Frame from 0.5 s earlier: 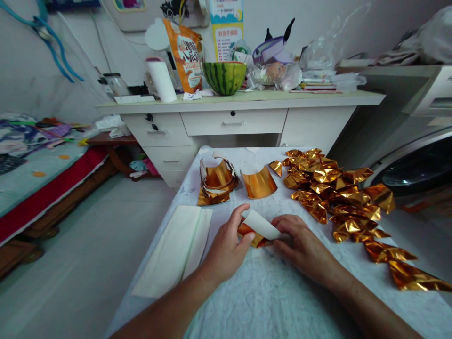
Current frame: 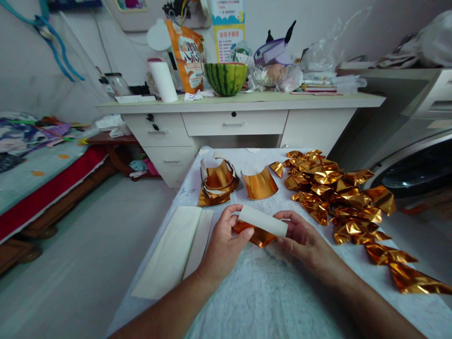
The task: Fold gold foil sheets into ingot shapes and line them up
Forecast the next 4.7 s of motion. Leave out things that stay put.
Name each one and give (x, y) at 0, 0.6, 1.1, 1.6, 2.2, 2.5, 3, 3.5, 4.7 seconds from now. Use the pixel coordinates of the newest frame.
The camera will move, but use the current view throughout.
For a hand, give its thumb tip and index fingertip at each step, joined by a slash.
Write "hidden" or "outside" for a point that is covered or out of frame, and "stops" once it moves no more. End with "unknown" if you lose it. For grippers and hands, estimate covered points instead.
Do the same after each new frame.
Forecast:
gold foil sheet with white backing: (260, 228) (264, 228) (269, 238) (266, 244) (269, 246) (271, 246) (273, 245) (272, 245) (268, 246)
left hand: (253, 228)/(244, 210) (251, 226)/(248, 226) (255, 249)/(264, 231) (249, 254)/(263, 251) (254, 254)/(271, 256) (263, 262)/(273, 259) (270, 259)/(277, 255) (269, 259)/(275, 256) (264, 267)/(264, 266)
right hand: (276, 237)/(277, 222) (276, 229)/(283, 217) (279, 227)/(281, 212) (279, 232)/(277, 235) (282, 238)/(277, 240) (282, 236)/(277, 236) (279, 237)/(282, 239) (285, 245)/(277, 248) (274, 261)/(271, 264)

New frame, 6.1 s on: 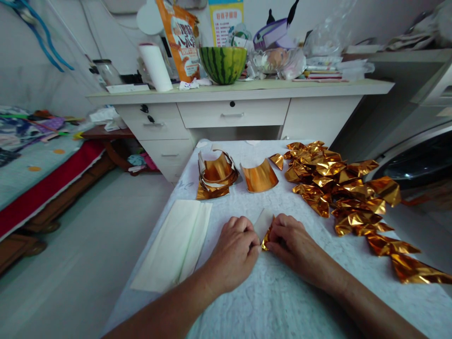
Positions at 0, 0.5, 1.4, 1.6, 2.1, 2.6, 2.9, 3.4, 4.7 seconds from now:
left hand: (258, 247)/(259, 254) (258, 248)/(257, 253) (257, 247)/(257, 253) (257, 247)/(257, 252) (254, 248)/(258, 247) (254, 249)/(267, 244) (257, 245)/(266, 243) (258, 248)/(266, 244) (267, 244)/(268, 245)
right hand: (269, 243)/(272, 249) (268, 242)/(273, 249) (267, 242)/(273, 249) (268, 242)/(273, 248) (269, 241)/(271, 244) (266, 243)/(270, 243) (263, 245)/(269, 240) (272, 244)/(257, 221) (281, 228)/(280, 231)

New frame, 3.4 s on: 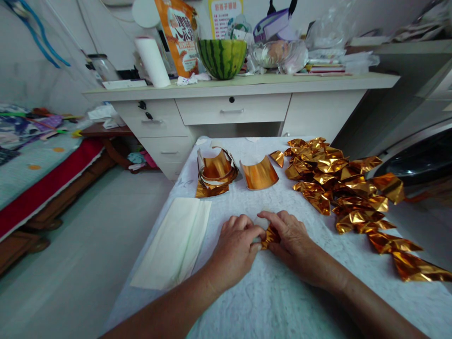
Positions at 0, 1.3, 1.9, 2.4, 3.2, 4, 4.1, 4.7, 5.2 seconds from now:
left hand: (258, 246)/(266, 242) (267, 242)/(268, 243) (270, 244)/(274, 240) stops
right hand: (272, 242)/(257, 219) (281, 225)/(280, 229) (278, 227)/(278, 229) (277, 217)/(277, 218) (276, 215)/(277, 217) (277, 210)/(278, 214) (279, 209)/(279, 214) (275, 212)/(278, 212) (282, 225)/(275, 213)

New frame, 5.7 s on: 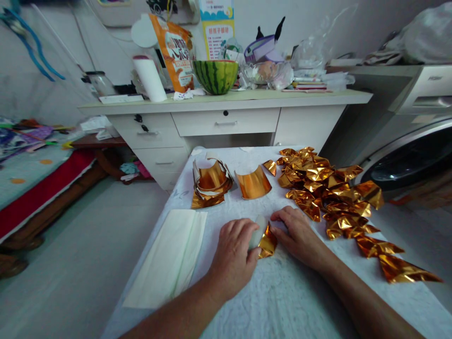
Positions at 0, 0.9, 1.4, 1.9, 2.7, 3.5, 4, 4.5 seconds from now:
gold foil sheet with white backing: (265, 238) (262, 243) (262, 243) (263, 243) (262, 221) (248, 224) (249, 225) (248, 230)
left hand: (254, 248)/(260, 231) (257, 253)/(256, 227) (259, 255)/(257, 228) (259, 254)/(257, 229) (247, 228)/(232, 203) (237, 220)/(235, 218) (250, 234)/(245, 213) (247, 239)/(250, 220)
right hand: (274, 225)/(271, 223) (271, 230)/(268, 226) (270, 229)/(268, 226) (269, 232)/(273, 232) (268, 224)/(276, 223) (263, 245)/(262, 235) (265, 247)/(266, 242) (270, 248)/(260, 256)

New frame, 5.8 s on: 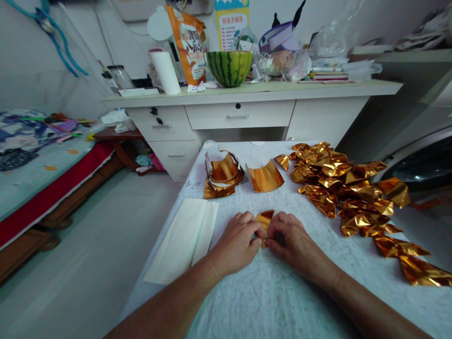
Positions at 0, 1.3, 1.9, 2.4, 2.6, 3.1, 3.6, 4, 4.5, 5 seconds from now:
left hand: (256, 239)/(263, 242) (262, 245)/(263, 240) (261, 243)/(263, 240) (262, 244)/(263, 240) (263, 245)/(263, 240) (263, 245)/(264, 241) (262, 245)/(263, 241) (257, 243)/(264, 241) (250, 230)/(257, 234) (248, 225)/(259, 228)
right hand: (270, 240)/(268, 242) (270, 239)/(269, 239) (272, 238)/(269, 231) (271, 238)/(269, 230) (271, 237)/(269, 231) (271, 237)/(269, 229) (283, 233)/(281, 221) (279, 216)/(272, 221) (283, 229)/(279, 232) (290, 237)/(279, 241)

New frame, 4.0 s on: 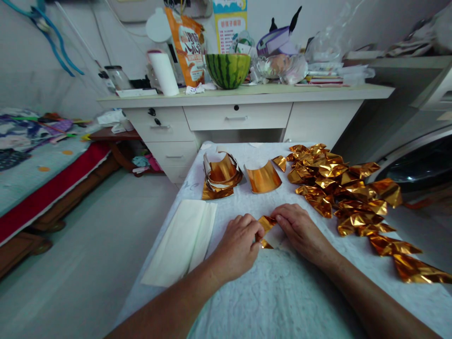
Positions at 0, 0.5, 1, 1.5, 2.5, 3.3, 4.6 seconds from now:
left hand: (255, 243)/(262, 241) (249, 231)/(255, 235) (246, 226)/(257, 228) (251, 230)/(258, 232) (258, 244)/(265, 240) (267, 256)/(267, 242) (269, 248)/(268, 252)
right hand: (277, 217)/(270, 221) (280, 229)/(276, 232) (288, 237)/(277, 241) (291, 244)/(274, 240) (285, 260)/(276, 244) (282, 256)/(274, 243) (290, 254)/(278, 247)

